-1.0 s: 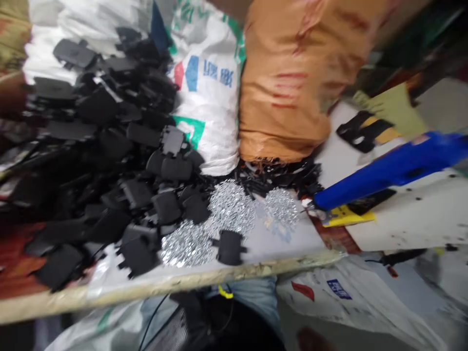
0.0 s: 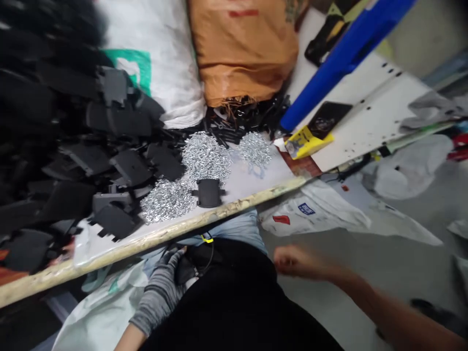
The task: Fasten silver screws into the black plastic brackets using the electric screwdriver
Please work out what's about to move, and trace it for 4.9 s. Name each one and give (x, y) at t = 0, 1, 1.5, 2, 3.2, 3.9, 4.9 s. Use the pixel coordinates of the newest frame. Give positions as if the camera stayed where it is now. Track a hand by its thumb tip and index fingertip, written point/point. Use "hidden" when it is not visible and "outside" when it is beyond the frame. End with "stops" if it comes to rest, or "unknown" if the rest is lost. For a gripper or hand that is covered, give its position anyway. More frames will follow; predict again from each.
black plastic bracket: (209, 193) (209, 193) (209, 193) (209, 193) (209, 193) (204, 183) (217, 166)
left hand: (197, 272)/(195, 254) (240, 258)/(235, 256) (236, 248)/(233, 247) (246, 255)/(245, 252) unknown
right hand: (278, 273)/(278, 273) (280, 282)/(273, 273) (283, 310)/(280, 295) (280, 294)/(277, 289) (247, 233)/(244, 227) (215, 172)/(209, 167) (227, 137)/(209, 147)

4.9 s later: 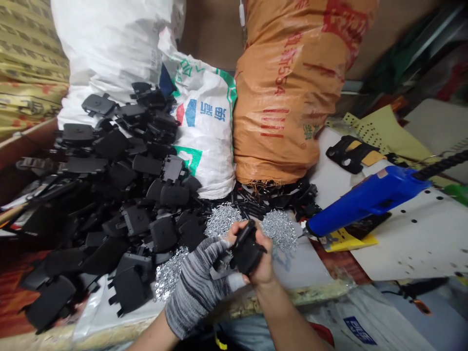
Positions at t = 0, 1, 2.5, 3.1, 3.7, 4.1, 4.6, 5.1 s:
black plastic bracket: (246, 252) (272, 252) (202, 297) (200, 288) (198, 303) (188, 289) (190, 293) (183, 267)
left hand: (242, 275)/(232, 241) (223, 231)/(222, 210) (178, 300)/(185, 294) (207, 288)/(203, 274) (205, 310)/(207, 278) (188, 295)/(186, 280) (188, 301)/(188, 283) (187, 269)/(183, 254)
right hand: (260, 228)/(241, 230) (251, 220)/(246, 220) (219, 265)/(216, 268) (209, 283)/(204, 288) (204, 302)/(196, 297) (214, 269)/(210, 270) (204, 268)/(200, 271) (214, 257)/(210, 256)

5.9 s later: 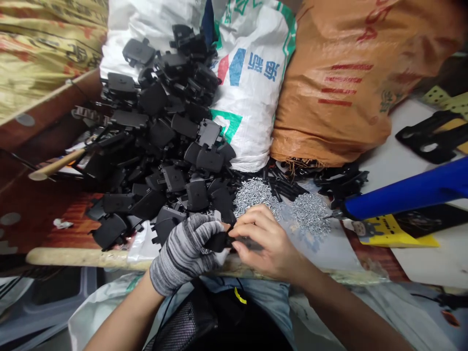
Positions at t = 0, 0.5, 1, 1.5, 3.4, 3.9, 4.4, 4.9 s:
black plastic bracket: (219, 241) (269, 261) (254, 240) (249, 241) (116, 350) hidden hidden hidden
black plastic bracket: (165, 231) (165, 231) (165, 231) (165, 231) (165, 231) (166, 240) (164, 244) (198, 218)
blue electric screwdriver: (411, 190) (411, 190) (416, 162) (344, 200) hidden hidden (423, 183) (423, 183)
left hand: (225, 247)/(226, 230) (257, 248)/(254, 249) (251, 235)/(247, 232) (257, 237)/(250, 236) (116, 347)/(111, 340) (116, 249)/(95, 233) (154, 241)/(162, 231) (194, 222)/(187, 209)
right hand: (238, 242)/(232, 241) (417, 191)/outside outside/(349, 156) (276, 211)/(283, 191) (262, 181)/(263, 178) (164, 256)/(158, 232) (191, 241)/(175, 240) (233, 176)/(229, 172)

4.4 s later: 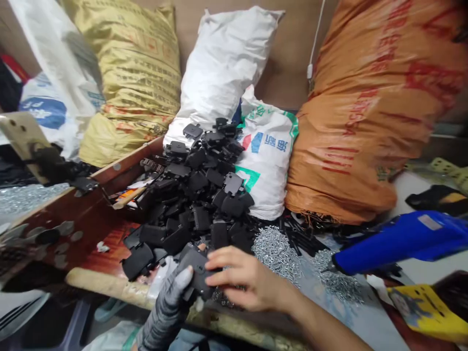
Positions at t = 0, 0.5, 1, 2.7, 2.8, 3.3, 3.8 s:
black plastic bracket: (196, 273) (226, 254) (253, 255) hidden (257, 284) (267, 287) (275, 296)
blue electric screwdriver: (399, 240) (399, 240) (399, 240) (399, 240) (399, 240) (399, 240) (441, 240)
left hand: (191, 268)/(195, 260) (226, 256)/(218, 243) (253, 267)/(240, 244) unknown
right hand: (223, 273)/(211, 268) (256, 219)/(251, 214) (273, 262)/(270, 242) (328, 284)/(325, 286) (328, 286)/(325, 289) (287, 296)/(273, 291) (388, 246)/(426, 233)

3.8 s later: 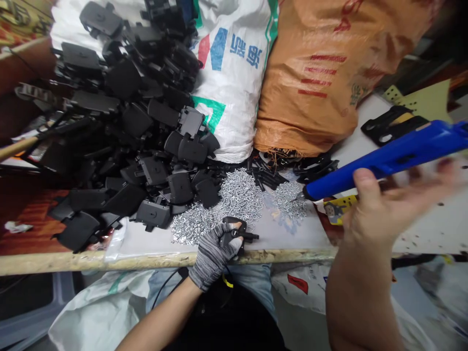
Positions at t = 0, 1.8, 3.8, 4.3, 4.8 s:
blue electric screwdriver: (388, 159) (330, 189) outside stops
orange woven sack: (325, 63) (325, 63) outside outside outside
left hand: (241, 238)/(239, 225) (240, 233)/(231, 216) (273, 123)/(270, 121) (277, 120)/(271, 121) (277, 114)/(274, 109)
right hand: (339, 174)/(374, 155) (268, 198)/(272, 182) (303, 135)/(297, 138) (297, 134)/(295, 132) (279, 127)/(282, 140)

